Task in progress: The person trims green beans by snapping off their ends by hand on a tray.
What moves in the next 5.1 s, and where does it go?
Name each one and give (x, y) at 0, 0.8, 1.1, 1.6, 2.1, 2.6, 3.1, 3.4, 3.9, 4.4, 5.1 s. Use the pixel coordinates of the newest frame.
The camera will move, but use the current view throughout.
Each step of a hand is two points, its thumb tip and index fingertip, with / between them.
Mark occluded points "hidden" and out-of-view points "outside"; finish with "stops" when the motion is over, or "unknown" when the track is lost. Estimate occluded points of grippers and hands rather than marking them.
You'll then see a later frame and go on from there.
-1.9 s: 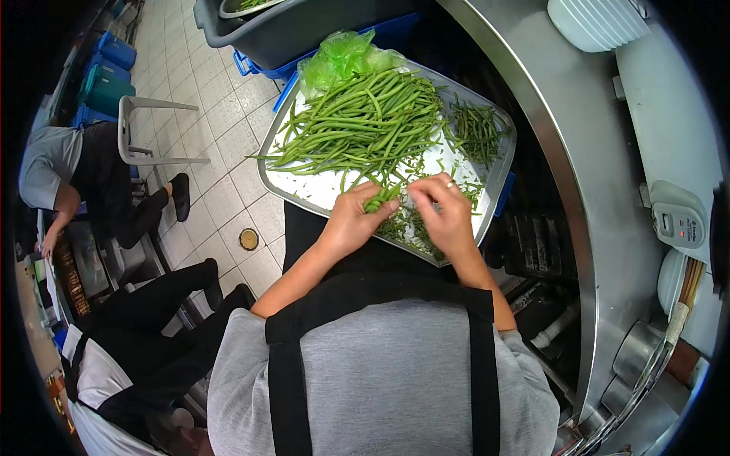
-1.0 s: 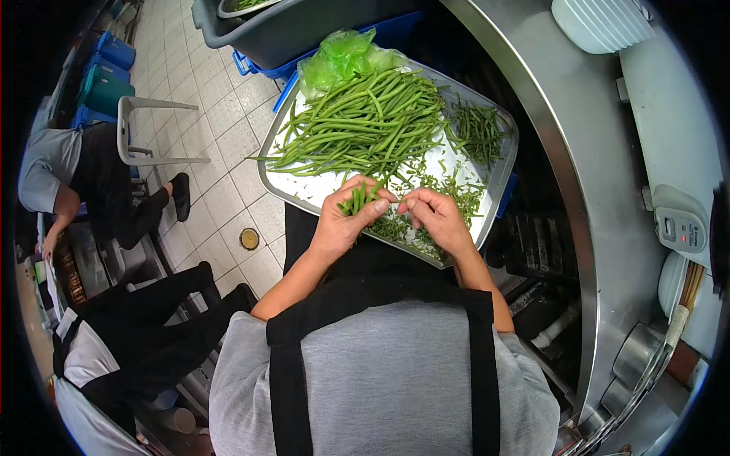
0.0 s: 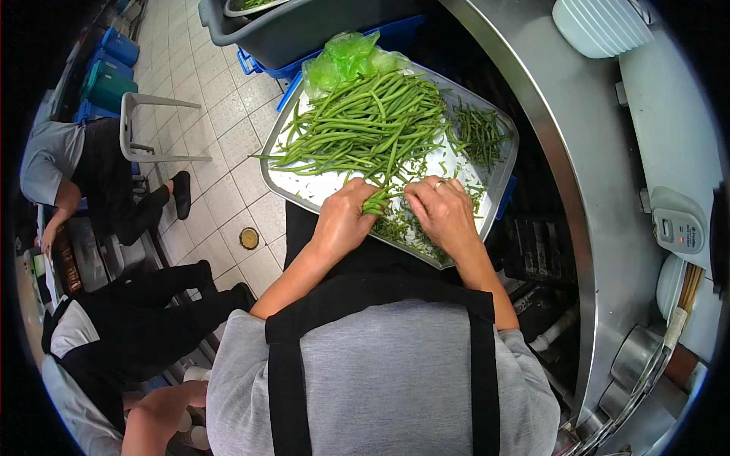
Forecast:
bunch of green beans: (375, 202) (358, 188) (353, 189) (352, 190) (345, 192) (345, 190) (361, 189) (349, 187) (377, 209) (379, 214) (351, 190)
single green bean: hidden hidden hidden hidden (391, 158) (399, 152) (388, 185) (384, 198) hidden hidden hidden
left hand: (377, 207)/(379, 197) (379, 188)/(382, 187) (375, 185)/(379, 183) (378, 189)/(382, 187) (369, 187)/(375, 190) (369, 187)/(373, 188) (382, 190)/(385, 193) (373, 185)/(376, 187) (376, 214)/(387, 198) (378, 220)/(387, 206) (373, 183)/(379, 186)
right hand: (411, 198)/(411, 191) (400, 214)/(400, 207) (409, 211)/(408, 209) (412, 205)/(413, 203) (412, 189)/(418, 190) (399, 165)/(410, 172) (400, 197)/(407, 193) (406, 195)/(409, 191) (401, 207)/(404, 204) (404, 208)/(406, 201) (399, 216)/(396, 200)

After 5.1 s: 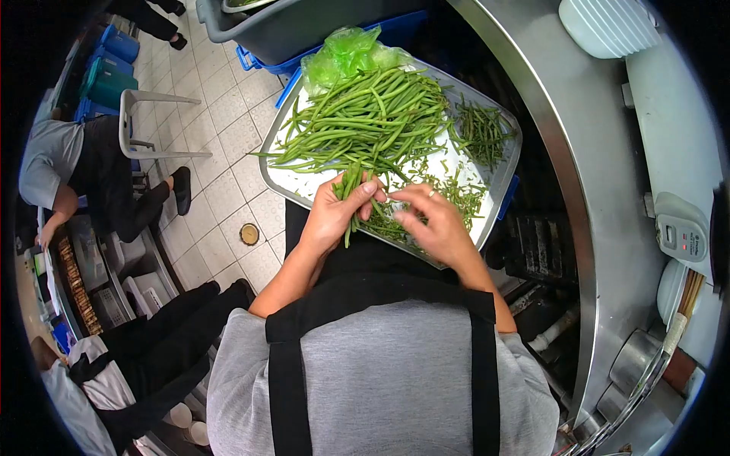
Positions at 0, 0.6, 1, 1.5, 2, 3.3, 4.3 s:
bunch of green beans: (350, 190) (339, 190) (355, 209) (342, 213) (385, 224) (346, 192) (310, 188)
left hand: (373, 183)/(378, 186) (361, 176)/(371, 181) (384, 204)/(390, 205) (371, 208)/(377, 204) (385, 232)/(386, 219) (371, 182)/(376, 183) (327, 168)/(331, 173)
right hand: (399, 217)/(396, 200) (398, 212)/(398, 210) (408, 206)/(405, 207) (448, 186)/(444, 184) (408, 228)/(411, 226) (401, 223)/(402, 220) (396, 200)/(397, 197)

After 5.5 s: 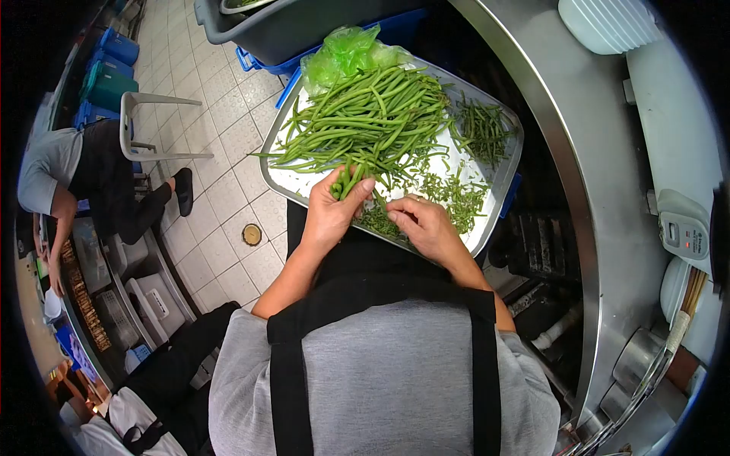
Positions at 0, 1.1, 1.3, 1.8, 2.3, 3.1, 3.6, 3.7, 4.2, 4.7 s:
bunch of green beans: (348, 184) (344, 200) (341, 193) (369, 194) (385, 206) (360, 189) (357, 195) (358, 200) (354, 197) (361, 196)
single green bean: hidden hidden hidden hidden hidden hidden hidden hidden (401, 172) (421, 190)
left hand: (372, 181)/(370, 180) (362, 191)/(364, 191) (366, 185)/(359, 186) (388, 202)/(387, 192) (398, 216)/(390, 209) (380, 188)/(384, 189) (377, 193)/(381, 190) (382, 203)/(384, 197) (367, 189)/(372, 191) (385, 197)/(380, 195)
right hand: (392, 216)/(390, 208) (428, 183)/(427, 176) (404, 180)/(408, 176) (423, 210)/(424, 204) (431, 199)/(428, 196) (404, 222)/(402, 219) (411, 221)/(408, 220) (417, 214)/(413, 215) (418, 180)/(423, 176) (444, 209)/(449, 206)

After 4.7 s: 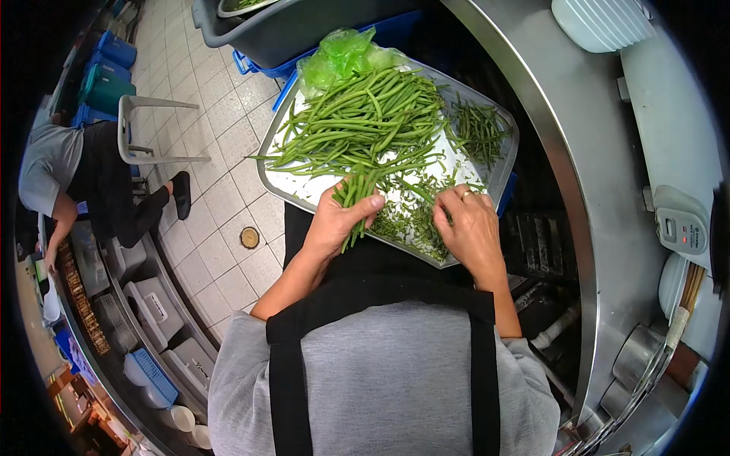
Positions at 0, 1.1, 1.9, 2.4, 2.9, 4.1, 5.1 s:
bunch of green beans: (357, 197) (364, 203) (334, 199) (346, 194) (380, 206) (348, 197) (348, 195)
single green bean: (416, 190) (380, 233) hidden hidden hidden hidden hidden
single green bean: hidden hidden hidden (394, 171) (406, 201) (382, 219) hidden
left hand: (381, 197)/(376, 196) (383, 200)/(384, 197) (345, 186)/(353, 181) (372, 195)/(367, 190) (391, 216)/(385, 204) (367, 188)/(369, 186) (372, 191)/(367, 189)
right hand: (439, 209)/(445, 206) (389, 235)/(393, 227) (418, 206)/(417, 201) (421, 176)/(423, 170) (425, 204)/(424, 194) (398, 240)/(400, 236) (440, 178)/(439, 165)

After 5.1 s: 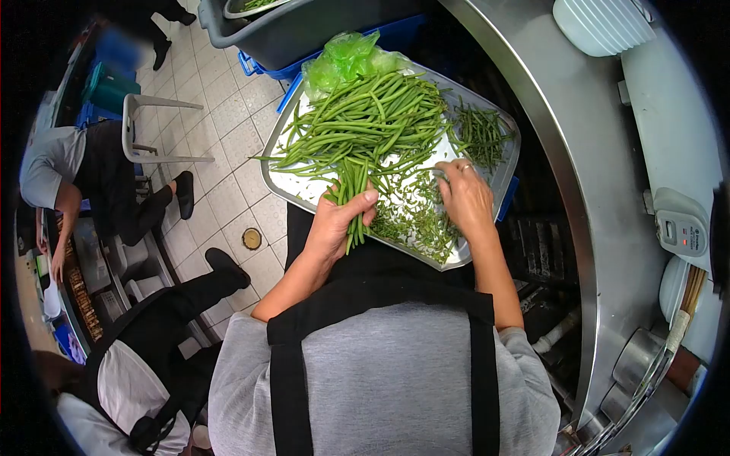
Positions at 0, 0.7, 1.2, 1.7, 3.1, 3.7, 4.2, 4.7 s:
bunch of green beans: (351, 196) (379, 200) (384, 205) (386, 207) (359, 203) (365, 197) (382, 206) (378, 206)
left hand: (375, 192)/(370, 191) (397, 212)/(398, 204) (399, 220)/(399, 214) (407, 219)/(402, 216) (376, 200)/(376, 197) (389, 203)/(388, 193) (399, 219)/(397, 210) (399, 215)/(397, 215)
right hand: (442, 181)/(442, 168) (410, 215)/(412, 208) (417, 209)/(415, 202) (432, 198)/(427, 193) (439, 171)/(442, 159) (445, 198)/(447, 191) (423, 211)/(423, 203) (438, 196)/(436, 192)

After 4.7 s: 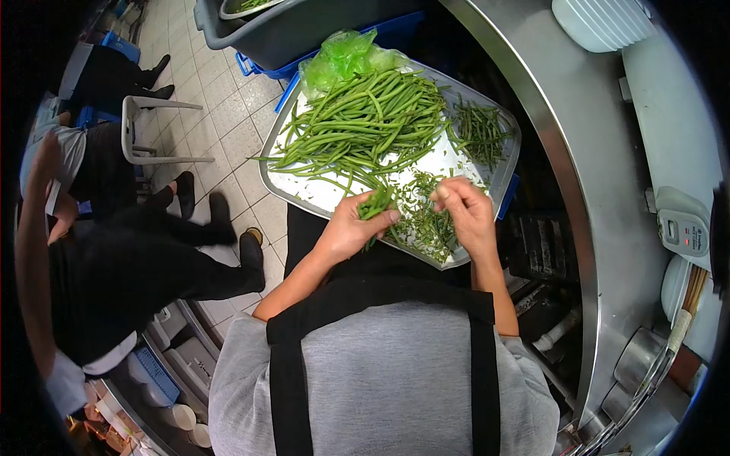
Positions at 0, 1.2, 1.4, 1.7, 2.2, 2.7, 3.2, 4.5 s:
bunch of green beans: (376, 205) (355, 196) (354, 195) (357, 199) (342, 203) (449, 144) (307, 0) hidden
left hand: (398, 215)/(395, 214) (376, 190)/(376, 189) (374, 190)/(374, 190) (379, 195)/(377, 195) (327, 166)/(337, 170) (477, 162)/(468, 159) (329, 6)/outside (284, 154)/(277, 142)
right hand: (437, 195)/(435, 191) (404, 221)/(402, 214) (405, 220)/(406, 215) (417, 208)/(417, 206) (470, 191)/(482, 176) (472, 200)/(478, 193) (467, 201)/(467, 196) (469, 192)/(469, 193)

